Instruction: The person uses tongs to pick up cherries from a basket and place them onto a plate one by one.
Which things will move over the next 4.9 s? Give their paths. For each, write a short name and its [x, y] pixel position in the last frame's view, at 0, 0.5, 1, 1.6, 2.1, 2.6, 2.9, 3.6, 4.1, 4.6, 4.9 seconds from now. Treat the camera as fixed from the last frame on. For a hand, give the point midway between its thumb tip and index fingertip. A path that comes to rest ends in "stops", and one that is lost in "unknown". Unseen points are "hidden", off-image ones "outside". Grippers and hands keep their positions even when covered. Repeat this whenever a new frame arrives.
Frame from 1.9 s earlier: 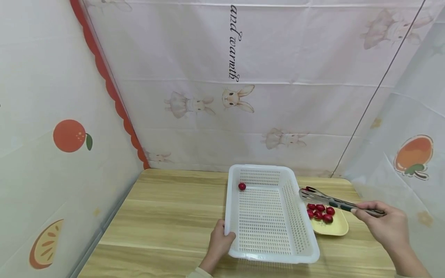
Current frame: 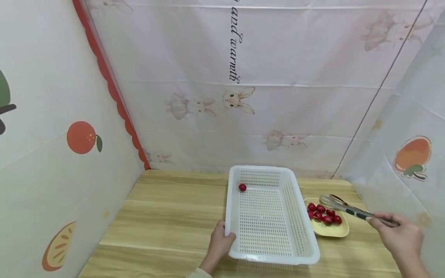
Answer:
metal tongs with green grips: [357, 212] [337, 201] [321, 192] [298, 186] [280, 185] [270, 187] [266, 187] [255, 186] stops
right hand: [368, 217] [346, 206] [331, 195] [307, 190] [289, 187] [277, 188] [272, 188] [260, 187] stops

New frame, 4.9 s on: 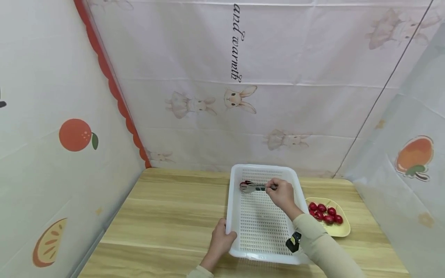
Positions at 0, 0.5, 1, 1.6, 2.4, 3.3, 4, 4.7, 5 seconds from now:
metal tongs with green grips: [259, 186] [267, 186] [277, 189] [296, 196] [323, 202] [352, 216] [354, 229] [361, 223] [366, 219]
red cherry: [244, 185] [250, 184] [256, 184] [270, 189] [291, 189] [317, 200] [308, 203] stops
right hand: [265, 187] [275, 189] [285, 192] [307, 201] [336, 209] [366, 225] [367, 238] [368, 230] [373, 227]

